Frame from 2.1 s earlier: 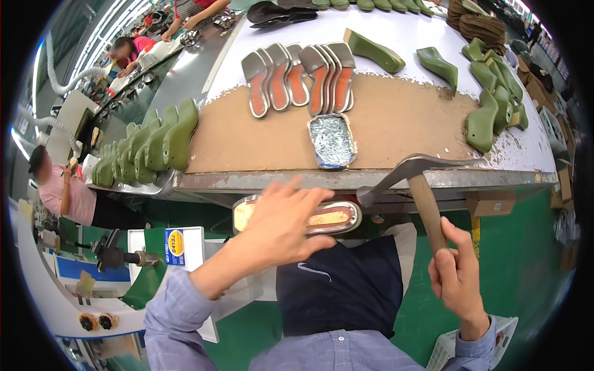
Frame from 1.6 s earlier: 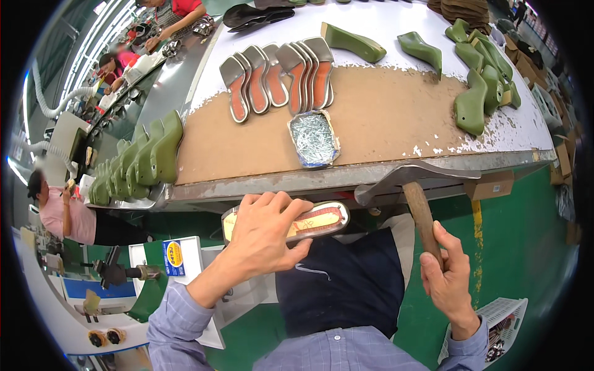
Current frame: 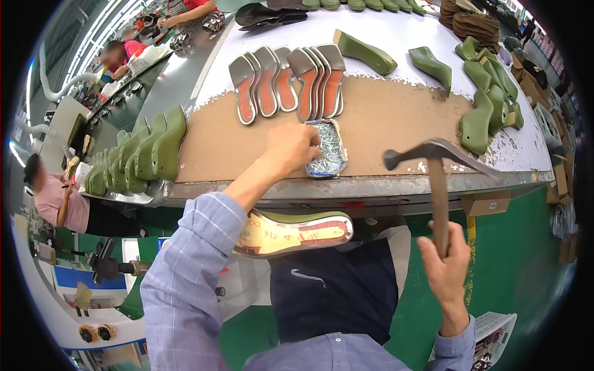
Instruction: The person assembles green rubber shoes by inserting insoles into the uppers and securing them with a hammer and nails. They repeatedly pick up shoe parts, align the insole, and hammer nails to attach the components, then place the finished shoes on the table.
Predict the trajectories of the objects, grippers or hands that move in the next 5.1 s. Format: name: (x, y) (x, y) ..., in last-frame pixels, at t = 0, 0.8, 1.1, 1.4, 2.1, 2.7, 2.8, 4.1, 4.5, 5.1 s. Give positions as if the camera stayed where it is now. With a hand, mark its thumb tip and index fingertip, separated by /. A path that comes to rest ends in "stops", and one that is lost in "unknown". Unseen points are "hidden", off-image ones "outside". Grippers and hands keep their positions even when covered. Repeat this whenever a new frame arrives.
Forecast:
hammer with wooden handle: (437, 185) (348, 174) (388, 165) (467, 209) (466, 252) (465, 250) (465, 250) (469, 250) (449, 240) (402, 241)
left hand: (318, 154)/(313, 146) (292, 208)/(289, 204) (314, 220)/(315, 212) (323, 225)/(321, 218) (333, 219)/(329, 215) (333, 223)/(333, 219) (334, 223)/(333, 220) (334, 227)/(332, 221) (334, 228)/(332, 223) (310, 249)/(310, 214)
right hand: (420, 241)/(433, 223) (343, 233)/(351, 224) (371, 204)/(373, 197) (449, 239)/(443, 240) (450, 272)/(442, 276) (449, 272)/(441, 275) (449, 272)/(441, 275) (450, 277)/(445, 272) (425, 291)/(437, 261) (400, 277)/(409, 247)

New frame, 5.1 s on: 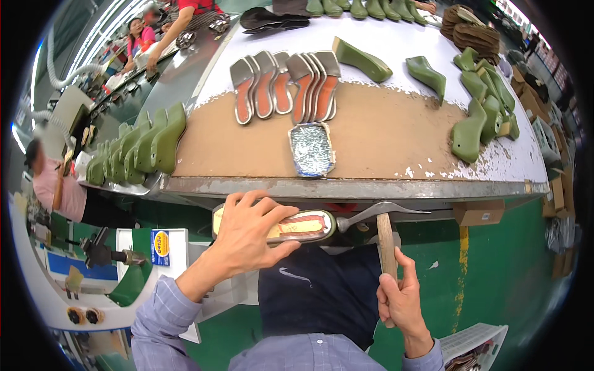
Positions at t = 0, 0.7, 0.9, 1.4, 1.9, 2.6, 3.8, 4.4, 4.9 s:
hammer with wooden handle: (386, 243) (393, 238) (481, 232) (564, 229) (347, 209) (544, 139) (416, 151) (412, 147) (407, 147)
green shoe last with attached insole: (275, 224) (275, 226) (277, 227) (276, 228) (275, 228) (274, 229) (272, 228) (196, 142) (182, 134)
left hand: (294, 244)/(294, 212) (299, 244)/(295, 215) (300, 245)/(295, 216) (304, 244)/(298, 216) (307, 244)/(299, 216) (306, 244)/(298, 217) (312, 242)/(308, 206) (204, 160)/(189, 158) (182, 151)/(163, 133)
right hand: (383, 278)/(393, 250) (392, 285)/(405, 258) (447, 298)/(487, 251) (491, 298)/(537, 246) (400, 270)/(388, 232) (471, 260)/(512, 199) (428, 189)/(427, 165) (427, 182)/(422, 164) (420, 183)/(417, 167)

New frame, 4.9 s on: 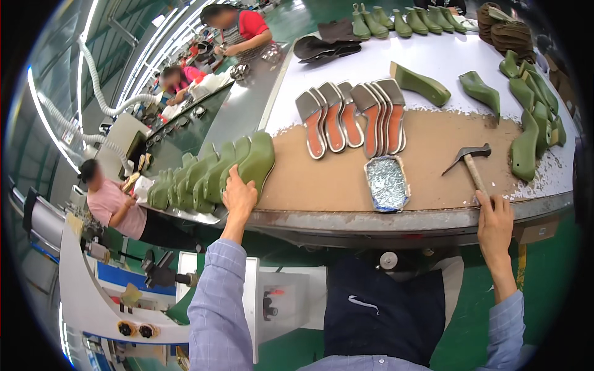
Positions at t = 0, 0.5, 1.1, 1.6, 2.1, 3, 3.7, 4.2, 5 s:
hammer with wooden handle: (474, 173) (471, 197) (419, 207) (480, 170) (485, 183) stops
green shoe last with attached insole: (254, 165) (265, 164) (293, 179) (251, 174) stops
green shoe last: (524, 148) (524, 148) (524, 148) (524, 148) (519, 141) (391, 192) (351, 271) (358, 286) (346, 272)
silver-edged orange insole: (312, 123) (312, 123) (312, 123) (317, 123) (273, 118) (366, 125) (361, 230) (344, 249) (343, 253)
left hand: (255, 181)/(235, 164) (263, 147)/(265, 153) (282, 164)/(287, 164) (318, 139)/(309, 143) (285, 118)/(290, 117) (348, 159)/(387, 154) (339, 270)/(353, 243) (381, 281)/(363, 255) (301, 247)/(302, 231)
right hand: (486, 209)/(484, 192) (463, 241)/(475, 213) (416, 230)/(422, 213) (487, 207)/(495, 190) (509, 167)/(527, 146) (435, 220)/(429, 186) (370, 311)/(397, 279) (370, 315)/(396, 266) (393, 277)/(378, 244)

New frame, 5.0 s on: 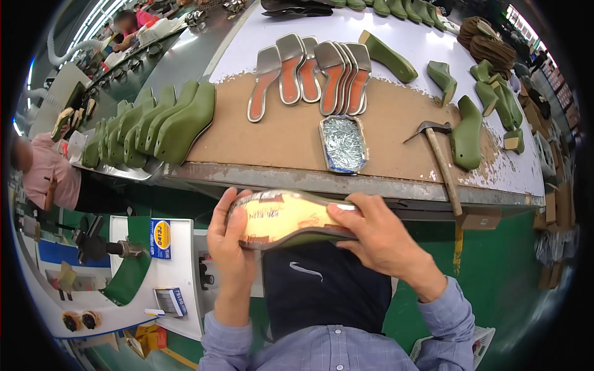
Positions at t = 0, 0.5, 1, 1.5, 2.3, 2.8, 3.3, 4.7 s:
hammer with wooden handle: (440, 162) (440, 162) (440, 162) (440, 162) (434, 212) (447, 209) (432, 223) (396, 228)
green shoe last: (297, 238) (306, 232) (307, 231) (314, 229) (313, 227) (312, 223) (312, 223) (305, 221)
silver-edged orange insole: (292, 216) (302, 214) (303, 213) (308, 216) (308, 215) (307, 212) (310, 213) (304, 211)
left hand: (242, 208)/(241, 190) (343, 148)/(341, 140) (349, 131)/(344, 128) (340, 211)/(342, 201) (350, 216)/(351, 210) (335, 229)/(335, 192) (334, 234)/(335, 201) (325, 237)/(322, 204)
right hand: (346, 244)/(333, 207) (339, 242)/(331, 207) (337, 239)/(329, 205) (390, 206)/(404, 180) (446, 259)/(457, 233) (446, 265)/(458, 232) (431, 274)/(448, 249) (404, 269)/(410, 252)

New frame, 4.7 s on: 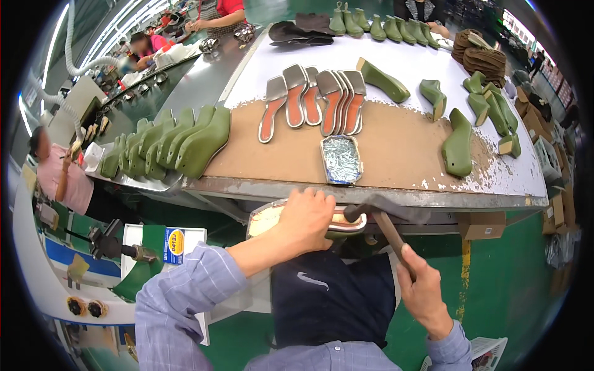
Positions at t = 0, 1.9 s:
hammer with wooden handle: (390, 232) (417, 190)
green shoe last: (308, 228) (228, 132)
silver-edged orange insole: (307, 220) (241, 137)
green shoe last: (458, 145) (447, 132)
silver-edged orange insole: (272, 109) (289, 136)
left hand: (326, 243)/(322, 213) (298, 131)/(291, 121)
right hand: (398, 268)/(403, 251) (459, 147)/(446, 145)

